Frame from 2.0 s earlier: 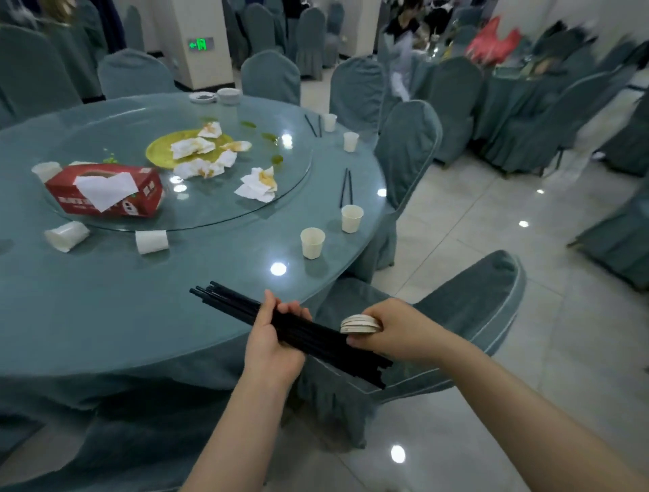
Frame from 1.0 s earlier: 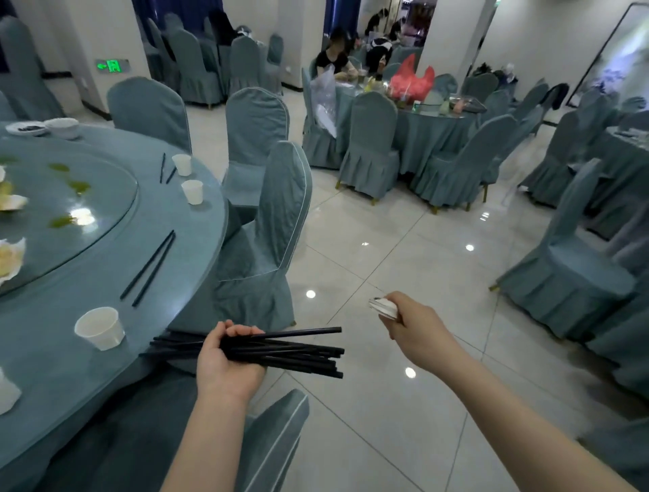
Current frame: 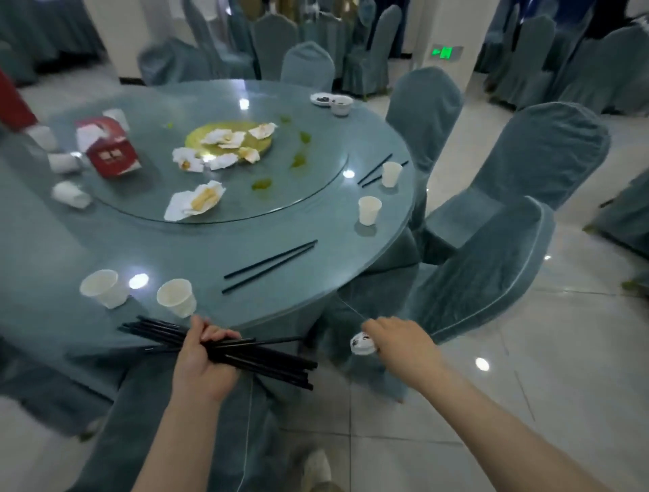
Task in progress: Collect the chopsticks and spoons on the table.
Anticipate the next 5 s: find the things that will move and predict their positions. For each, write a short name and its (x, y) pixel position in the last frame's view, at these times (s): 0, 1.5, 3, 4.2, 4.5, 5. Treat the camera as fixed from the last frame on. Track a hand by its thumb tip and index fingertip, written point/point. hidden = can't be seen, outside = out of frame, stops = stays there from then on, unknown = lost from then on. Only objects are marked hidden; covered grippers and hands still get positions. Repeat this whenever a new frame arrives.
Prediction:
bundle of black chopsticks: (220, 350) (210, 298) (218, 255) (321, 160) (325, 157) (322, 163)
stack of white spoons: (363, 344) (299, 257) (300, 221) (397, 159) (392, 169) (382, 170)
left hand: (200, 311)/(201, 329) (202, 286)/(191, 278) (211, 244)/(214, 240) (311, 146)/(317, 147) (315, 143)/(321, 143) (312, 151)/(317, 150)
right hand: (383, 339)/(370, 328) (311, 251)/(305, 252) (297, 230)/(303, 233) (401, 162)/(396, 162) (396, 171)/(394, 171) (388, 170)/(386, 169)

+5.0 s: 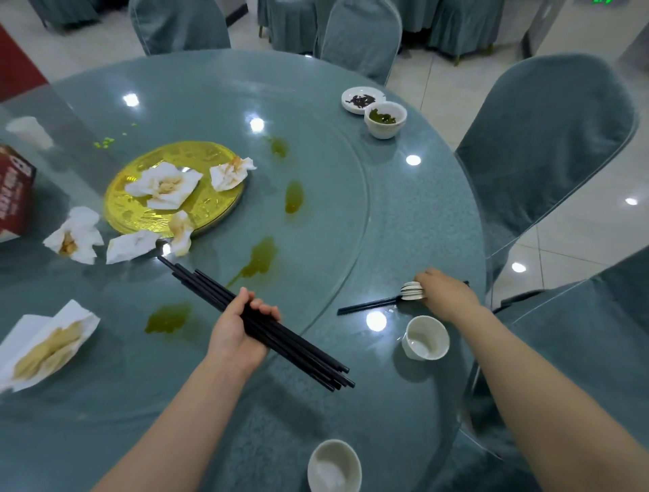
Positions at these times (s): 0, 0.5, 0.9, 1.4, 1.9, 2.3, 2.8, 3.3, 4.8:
bundle of black chopsticks: (260, 325) (232, 348) (228, 385) outside outside hidden outside outside (535, 386)
stack of white spoons: (412, 291) (419, 289) (424, 304) outside outside hidden hidden outside (548, 222)
pair of black chopsticks: (390, 301) (393, 292) (392, 300) outside outside hidden hidden hidden hidden
left hand: (249, 287)/(253, 296) (218, 309)/(220, 322) (219, 339)/(217, 357) outside outside unknown
right hand: (423, 294)/(420, 289) (442, 292)/(434, 285) (456, 311)/(445, 300) outside unknown

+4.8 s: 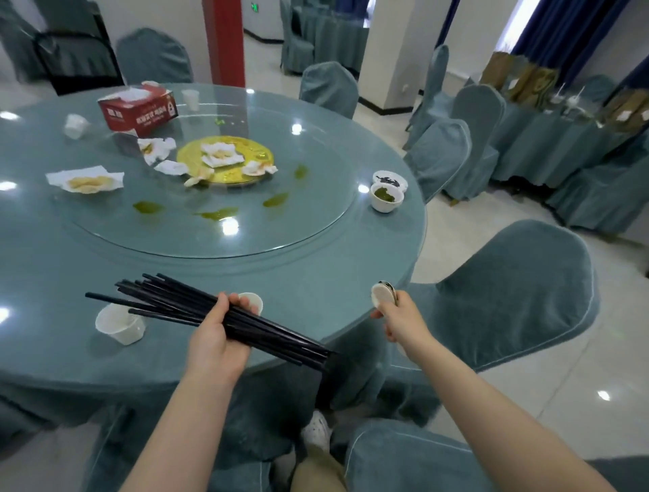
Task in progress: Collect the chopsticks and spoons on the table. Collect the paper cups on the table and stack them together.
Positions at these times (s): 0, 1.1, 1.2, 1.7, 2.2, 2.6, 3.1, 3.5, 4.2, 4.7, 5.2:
bundle of black chopsticks: (221, 320) (353, 255) (355, 255) (356, 250) (360, 249) (360, 248) (360, 248) (360, 248) (360, 248) hidden hidden
stack of white spoons: (384, 296) (407, 238) (407, 238) (398, 229) (386, 226) (384, 225) (389, 229) (389, 229) hidden hidden hidden
white paper cup: (249, 303) (249, 303) (249, 303) (249, 303) (249, 303) (249, 303) (249, 303) (249, 303) (121, 290) (85, 339) outside
white paper cup: (121, 324) (121, 324) (121, 324) (121, 324) (121, 324) (121, 324) (121, 324) (121, 324) (121, 324) (95, 353) outside
left hand: (227, 292)/(231, 296) (360, 241)/(359, 237) (360, 240)/(360, 233) (367, 235)/(354, 215) (373, 237)/(353, 214) (366, 236)/(345, 216) (301, 250)/(282, 233) (224, 303)/(199, 283) (84, 387)/(43, 382) outside unknown
right hand: (380, 295)/(381, 301) (410, 238)/(407, 232) (409, 236)/(406, 231) (400, 226)/(398, 222) (389, 224)/(389, 220) (386, 224)/(387, 214) (323, 242)/(317, 234) (263, 320)/(233, 285) (112, 311)/(108, 274) (91, 363)/(67, 323) outside

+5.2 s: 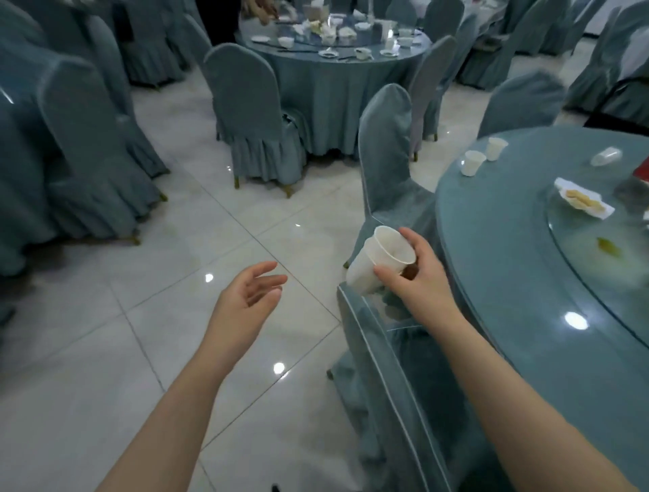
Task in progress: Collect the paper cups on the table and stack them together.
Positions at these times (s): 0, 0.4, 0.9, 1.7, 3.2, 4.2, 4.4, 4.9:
white paper cup: (388, 253) (281, 228) (292, 155) (390, 103) (434, 63) (374, 51) (388, 50) (448, 40)
white paper cup: (369, 271) (272, 250) (283, 173) (380, 121) (425, 80) (371, 60) (385, 58) (443, 48)
white paper cup: (472, 162) (472, 162) (472, 162) (472, 162) (475, 103) (381, 53) (395, 53) (455, 41)
white paper cup: (495, 148) (495, 148) (495, 148) (495, 148) (464, 106) (378, 53) (392, 53) (451, 42)
left hand: (277, 290)/(281, 265) (225, 259)/(223, 233) (286, 175)/(284, 153) (378, 118)/(386, 106) (430, 80)/(432, 67) (371, 61)/(379, 50) (385, 59)/(394, 49) (442, 47)/(451, 41)
right hand: (374, 269)/(394, 229) (272, 247)/(290, 208) (285, 167)/(297, 149) (403, 132)/(418, 128) (465, 103)/(483, 99) (385, 50)/(390, 49) (398, 52)/(402, 51) (466, 60)/(468, 57)

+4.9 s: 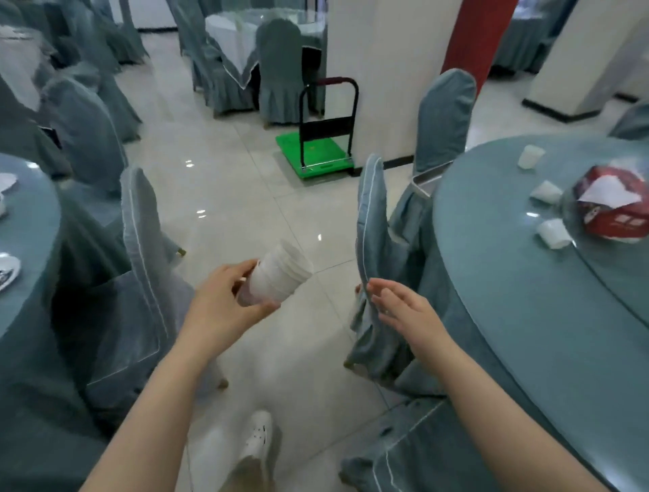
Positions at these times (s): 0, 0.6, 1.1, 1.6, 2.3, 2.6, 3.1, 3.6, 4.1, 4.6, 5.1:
white paper cup: (273, 280) (389, 148) (446, 141) (437, 136) (345, 111) (315, 111) (308, 95) (368, 82) (431, 75) (484, 95) (507, 103)
white paper cup: (260, 289) (377, 157) (439, 150) (430, 143) (337, 113) (307, 113) (301, 97) (362, 83) (425, 76) (478, 95) (500, 103)
white paper cup: (289, 265) (404, 139) (457, 133) (444, 128) (358, 109) (327, 111) (318, 95) hidden hidden hidden hidden
white paper cup: (281, 272) (397, 145) (451, 138) (440, 132) (351, 111) (322, 112) (313, 96) hidden hidden hidden hidden
white paper cup: (554, 233) (554, 233) (554, 233) (514, 222) (389, 105) (332, 104) (322, 91) (379, 79) (443, 75) (497, 97) (519, 105)
white paper cup: (548, 193) (548, 193) (548, 193) (548, 193) (548, 193) (548, 193) (548, 193) (548, 193) (548, 193) (548, 191) (534, 182)
left hand: (277, 304)/(263, 261) (383, 165)/(386, 137) (443, 151)/(442, 133) (436, 145)/(430, 130) (341, 128)/(347, 101) (311, 125)/(319, 101) (307, 107)/(312, 87) (363, 92)/(370, 77) (422, 84)/(433, 70) (474, 99)/(488, 93) (495, 108)/(509, 99)
right hand: (380, 291)/(369, 280) (482, 246)/(483, 238) (530, 233)/(542, 229) (509, 223)/(523, 211) (388, 111)/(402, 92) (326, 109)/(338, 89) (322, 94)/(327, 81) (397, 98)/(399, 88) (453, 122)/(460, 117) (517, 181)/(533, 169) (525, 165)/(547, 157)

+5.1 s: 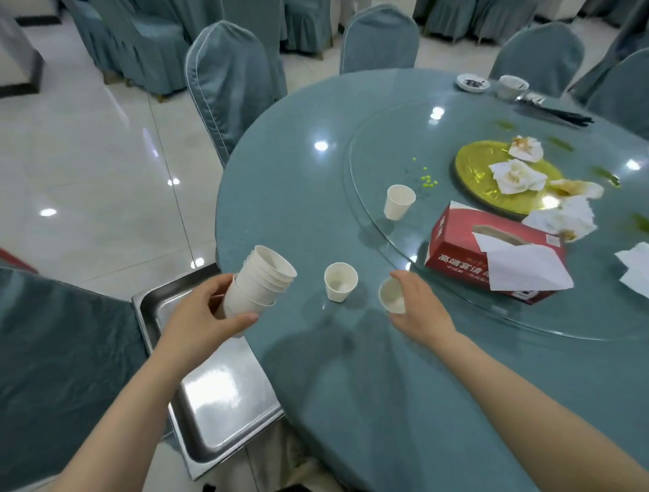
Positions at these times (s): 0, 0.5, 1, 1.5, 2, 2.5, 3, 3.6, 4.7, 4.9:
white paper cup: (253, 290) (239, 276) (274, 237) (271, 226) (170, 244) outside hidden hidden hidden hidden
white paper cup: (243, 303) (230, 291) (267, 250) (265, 238) (160, 263) outside outside outside (56, 5) outside
white paper cup: (272, 267) (255, 252) (288, 214) (285, 203) (181, 214) outside outside outside outside outside
white paper cup: (393, 295) (337, 282) (408, 184) (385, 198) (319, 191) outside outside outside (117, 18) outside
white paper cup: (341, 281) (341, 281) (404, 190) (381, 203) (295, 204) outside outside outside outside outside
white paper cup: (399, 202) (399, 202) (399, 202) (376, 216) (279, 219) outside outside outside (81, 6) outside
left hand: (254, 322)/(246, 281) (242, 305)/(228, 266) (276, 264)/(266, 232) (274, 253)/(262, 222) (178, 281)/(157, 236) outside outside outside (65, 25)/(77, 5) outside
right hand: (393, 309)/(391, 272) (328, 300)/(332, 261) (399, 192)/(415, 162) (378, 213)/(390, 184) (296, 219)/(302, 175) outside outside outside outside outside

